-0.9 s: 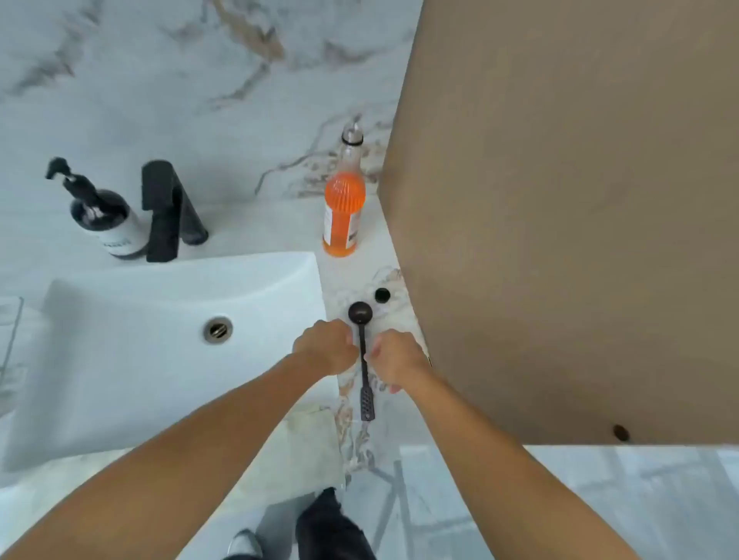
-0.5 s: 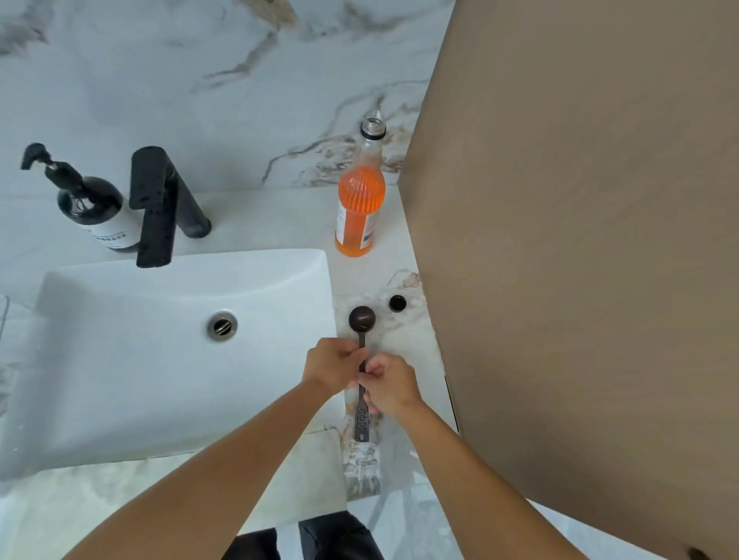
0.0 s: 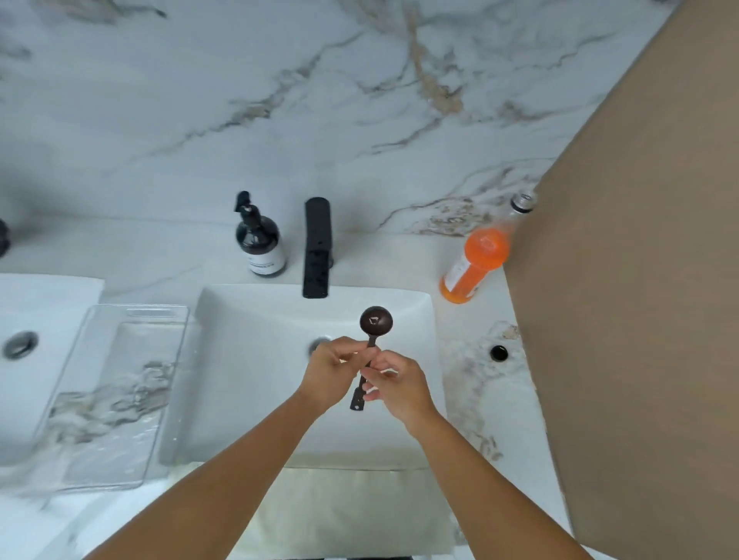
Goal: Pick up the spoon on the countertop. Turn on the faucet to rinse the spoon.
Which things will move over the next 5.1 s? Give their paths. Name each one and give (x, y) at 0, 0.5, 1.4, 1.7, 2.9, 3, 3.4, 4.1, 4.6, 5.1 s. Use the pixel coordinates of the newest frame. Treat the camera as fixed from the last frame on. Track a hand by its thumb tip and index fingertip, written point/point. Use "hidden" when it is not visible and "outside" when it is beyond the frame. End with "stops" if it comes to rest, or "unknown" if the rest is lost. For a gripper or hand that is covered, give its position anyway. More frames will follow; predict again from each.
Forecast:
dark brown long-handled spoon: (368, 357) (297, 338) (305, 357) (321, 359) (308, 343) (318, 348) (315, 322) (309, 358) (299, 347) (304, 362)
left hand: (369, 351)/(379, 360) (301, 331)/(308, 337) (308, 349)/(315, 353) (323, 347)/(329, 353) (312, 338)/(319, 351) (318, 332)/(328, 342) (313, 304)/(314, 343) (327, 309)/(330, 330) (309, 336)/(314, 349) (311, 351)/(319, 360)
right hand: (363, 373)/(365, 372) (308, 367)/(307, 358) (327, 228)/(328, 239) (327, 225)/(327, 235) (311, 320)/(308, 314) (311, 310)/(315, 313) (319, 308)/(320, 320) (322, 304)/(329, 317) (309, 316)/(307, 323) (356, 235)/(343, 219)

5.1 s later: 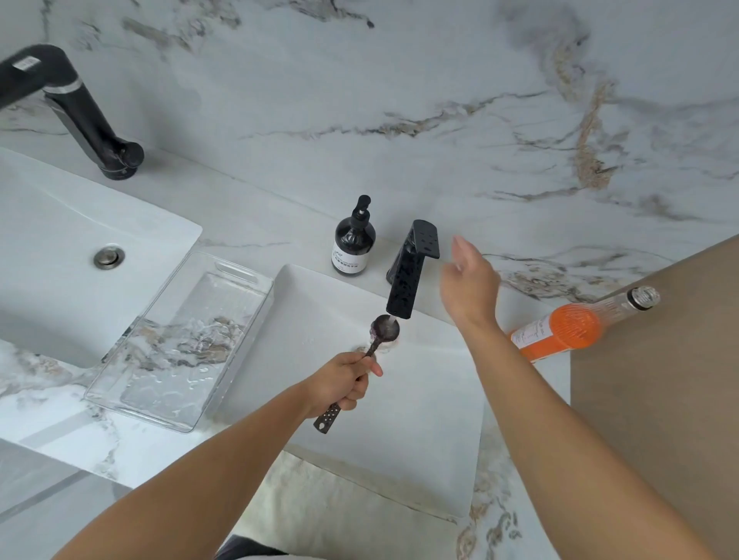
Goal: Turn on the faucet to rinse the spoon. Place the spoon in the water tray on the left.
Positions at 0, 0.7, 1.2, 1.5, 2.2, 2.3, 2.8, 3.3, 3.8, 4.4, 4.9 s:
dark brown long-handled spoon: (360, 369) (360, 388) (395, 335) (408, 327) (462, 309) (473, 308) (427, 338) (294, 319) (186, 333) (203, 324) (206, 327)
left hand: (370, 362)/(376, 373) (373, 376)/(377, 396) (394, 355)/(398, 391) (411, 338)/(406, 382) (450, 327)/(435, 368) (452, 335)/(448, 372) (421, 348)/(410, 343) (275, 367)/(277, 371) (158, 375)/(149, 387) (179, 359)/(171, 366) (168, 362)/(173, 363)
right hand: (454, 269)/(445, 249) (395, 345)/(377, 346) (437, 297)/(415, 276) (431, 306)/(424, 280) (452, 314)/(449, 308) (459, 317)/(460, 310) (420, 350)/(424, 347) (297, 301)/(298, 302) (195, 315)/(209, 309) (210, 308)/(214, 306) (210, 314)/(223, 315)

